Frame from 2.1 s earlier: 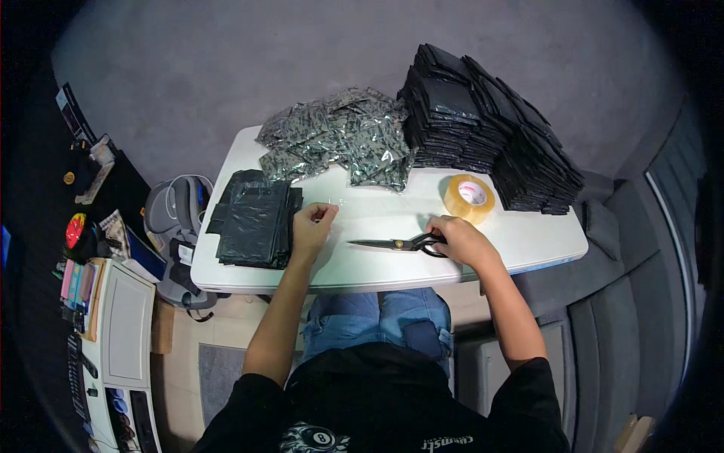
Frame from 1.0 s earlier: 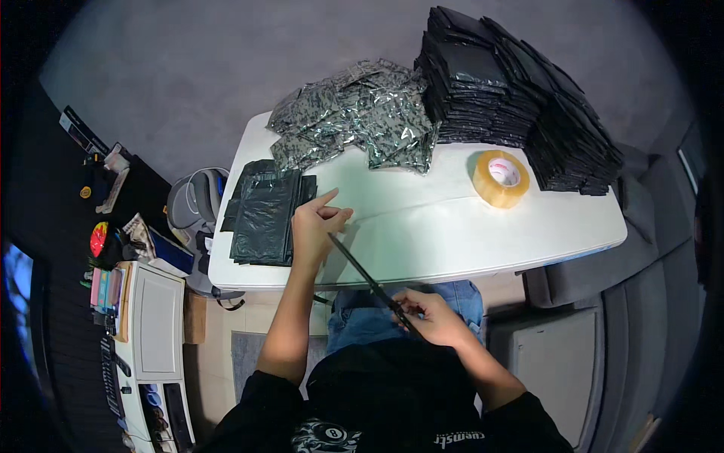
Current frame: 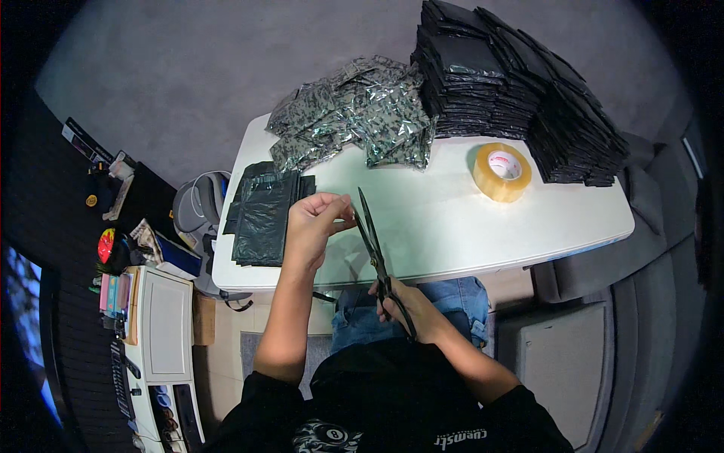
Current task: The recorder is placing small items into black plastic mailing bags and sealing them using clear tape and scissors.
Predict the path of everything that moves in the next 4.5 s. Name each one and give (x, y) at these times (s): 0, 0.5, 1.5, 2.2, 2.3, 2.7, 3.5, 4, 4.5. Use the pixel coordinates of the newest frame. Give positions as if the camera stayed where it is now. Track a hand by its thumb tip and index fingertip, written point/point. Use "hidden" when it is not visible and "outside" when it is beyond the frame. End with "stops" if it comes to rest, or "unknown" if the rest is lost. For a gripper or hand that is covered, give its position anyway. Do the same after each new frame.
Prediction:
left hand: (344, 197)/(346, 206) (345, 204)/(346, 211) (347, 209)/(347, 214) (348, 208)/(348, 214) (348, 209)/(349, 214) (348, 209)/(350, 214) (350, 209)/(350, 214) (350, 207)/(350, 214) (346, 216)/(345, 215)
right hand: (377, 300)/(374, 294) (373, 293)/(367, 289) (372, 287)/(364, 288) (370, 287)/(364, 291) (371, 287)/(365, 291) (370, 287)/(365, 291) (371, 286)/(367, 291) (370, 288)/(366, 290) (373, 282)/(369, 291)

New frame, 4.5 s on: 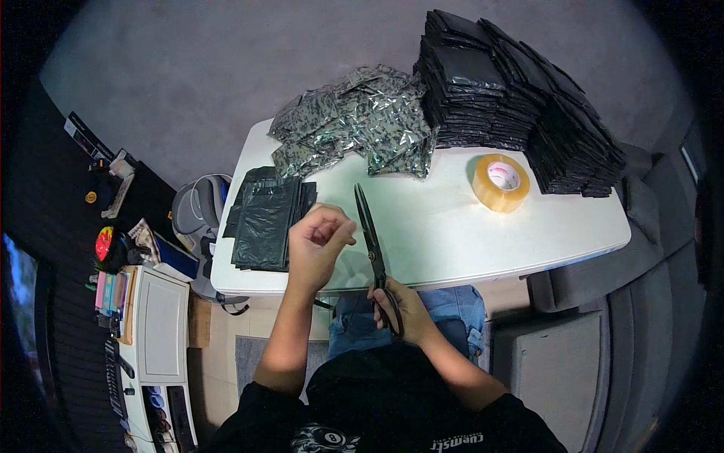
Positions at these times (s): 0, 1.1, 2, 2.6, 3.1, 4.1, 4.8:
large black scissors: (378, 265) (376, 271) (382, 278) (378, 290) (387, 273) stops
left hand: (347, 223)/(346, 222) (362, 212)/(350, 174) (370, 222)/(368, 177) (363, 207)/(358, 168) stops
right hand: (372, 289)/(368, 297) (372, 299)/(368, 301) (371, 315)/(367, 304) (368, 327)/(362, 302) (376, 302)/(374, 297) (378, 299)/(378, 299) (379, 296)/(378, 301)

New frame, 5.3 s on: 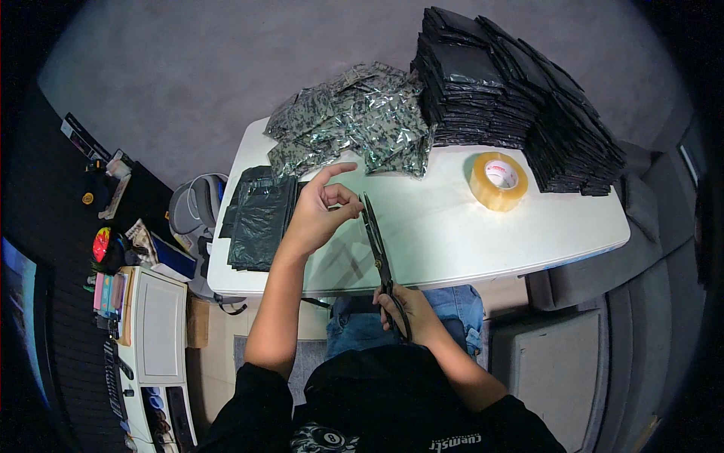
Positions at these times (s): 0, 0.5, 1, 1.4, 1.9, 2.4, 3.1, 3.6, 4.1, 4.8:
left hand: (361, 208)/(356, 169) (361, 208)/(355, 168) (361, 207)/(353, 166) (360, 209)/(353, 166) (349, 195)/(318, 140) (367, 212)/(344, 141) (368, 210)/(341, 132) (361, 200)/(335, 144) stops
right hand: (376, 297)/(376, 302) (377, 294)/(376, 303) (377, 295)/(375, 303) (377, 292)/(378, 304) (376, 298)/(374, 303) (375, 301)/(376, 305) (373, 314)/(373, 306) (384, 305)/(384, 303) (391, 299)/(383, 300) (385, 291)/(386, 299)

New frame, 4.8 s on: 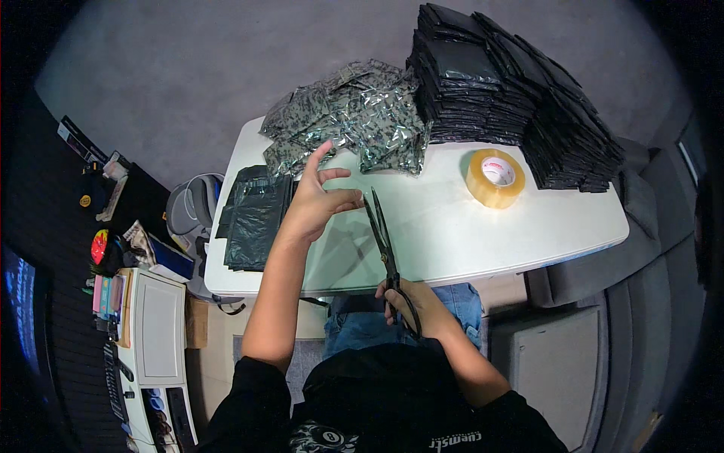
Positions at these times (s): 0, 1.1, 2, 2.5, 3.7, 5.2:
large black scissors: (390, 267) (387, 267) (387, 265) (387, 265) (443, 251) (409, 272)
strip of clear tape: (368, 198) (365, 197) (367, 197) hidden hidden (376, 173)
left hand: (356, 196)/(328, 146) (355, 194)/(328, 146) (357, 197)/(328, 147) (344, 187)/(317, 131) (377, 233)/(355, 169) (372, 187)/(352, 107)
right hand: (382, 290)/(383, 298) (379, 290)/(382, 300) (380, 286)/(386, 303) (382, 286)/(383, 301) (436, 279)/(437, 284) (405, 305)/(404, 304)

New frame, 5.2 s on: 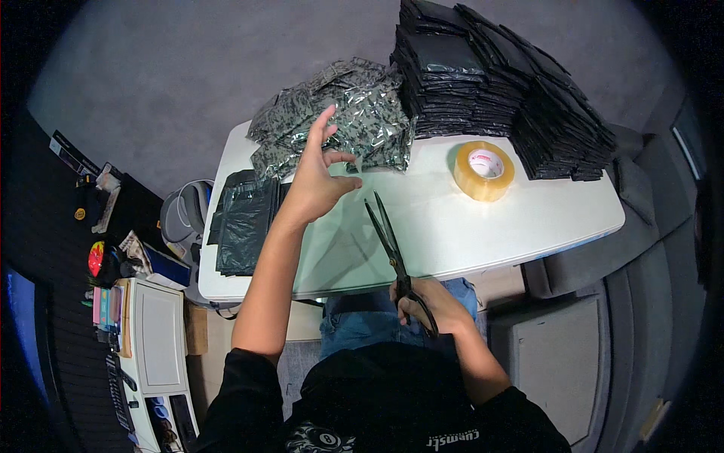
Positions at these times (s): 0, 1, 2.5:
large black scissors: (399, 270) (397, 264) (392, 253)
right hand: (397, 303)/(396, 302) (388, 292)/(392, 298) (386, 277)/(386, 288)

